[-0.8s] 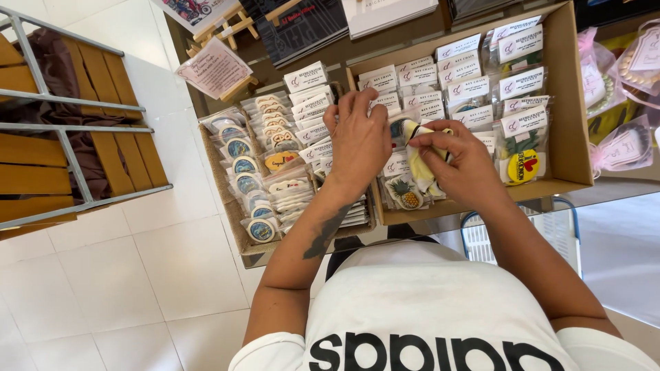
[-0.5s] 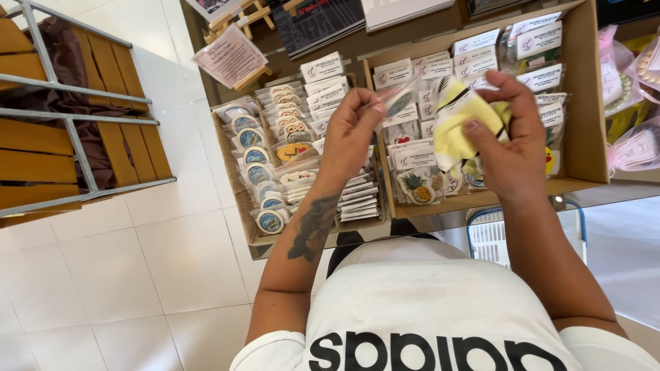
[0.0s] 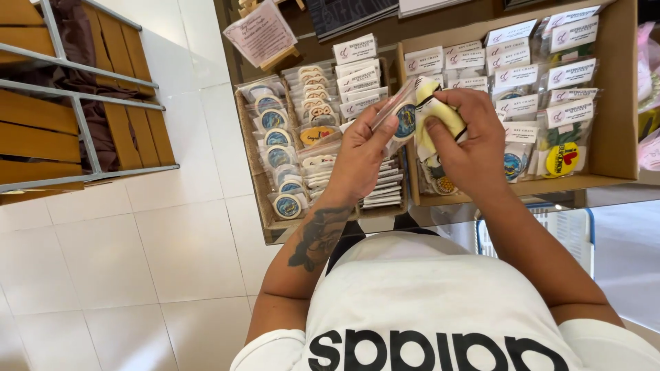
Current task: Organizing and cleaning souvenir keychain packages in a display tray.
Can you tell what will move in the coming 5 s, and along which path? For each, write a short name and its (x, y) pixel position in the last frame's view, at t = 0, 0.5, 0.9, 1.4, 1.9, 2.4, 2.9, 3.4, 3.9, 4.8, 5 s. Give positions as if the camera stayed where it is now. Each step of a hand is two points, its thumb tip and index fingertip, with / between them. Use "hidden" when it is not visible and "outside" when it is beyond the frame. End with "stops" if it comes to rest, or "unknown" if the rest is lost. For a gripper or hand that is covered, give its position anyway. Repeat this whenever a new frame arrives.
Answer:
yellow cloth with dark trim: (437, 120) (383, 170) (313, 208) (295, 208) (296, 204) (329, 216) (316, 186) (292, 157) (291, 152) stops
bagged round blue souvenir: (405, 120) (326, 168) (258, 206) (254, 198) (262, 194) (271, 191) (261, 182) stops
left hand: (391, 123)/(394, 103) (325, 160)/(334, 144) (264, 194)/(268, 186) (255, 210)/(263, 205) (265, 198)/(270, 189) (271, 178)/(269, 162) (250, 160)/(247, 147) (250, 124)/(244, 105) (254, 105)/(252, 105) (268, 132)/(266, 125) (267, 128)/(265, 127)
right hand: (429, 119)/(437, 96) (376, 160)/(365, 141) (297, 204)/(302, 198) (283, 207)/(282, 202) (286, 207)/(280, 181) (326, 212)/(323, 194) (321, 171)/(300, 161) (295, 145)/(280, 143) (296, 143)/(281, 139) stops

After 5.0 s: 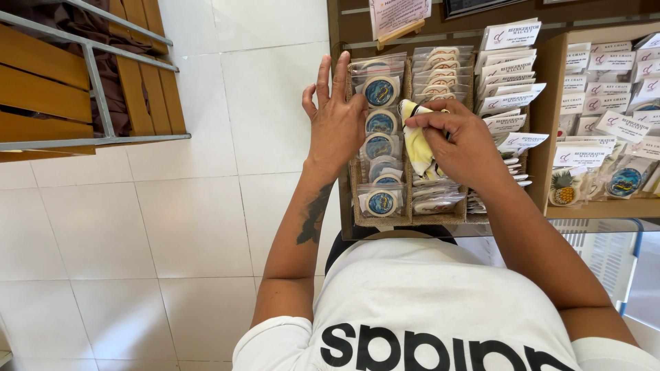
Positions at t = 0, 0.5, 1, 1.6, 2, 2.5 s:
bagged round blue souvenir: (379, 123) (379, 109) stops
bagged round blue souvenir: (378, 146) (378, 146) (378, 146) (379, 133) (379, 128) (380, 124)
left hand: (363, 109)/(361, 108) (359, 97)/(358, 99) (364, 129)/(364, 124) (362, 119)/(362, 123) (365, 117)/(364, 114) (366, 137)/(365, 135)

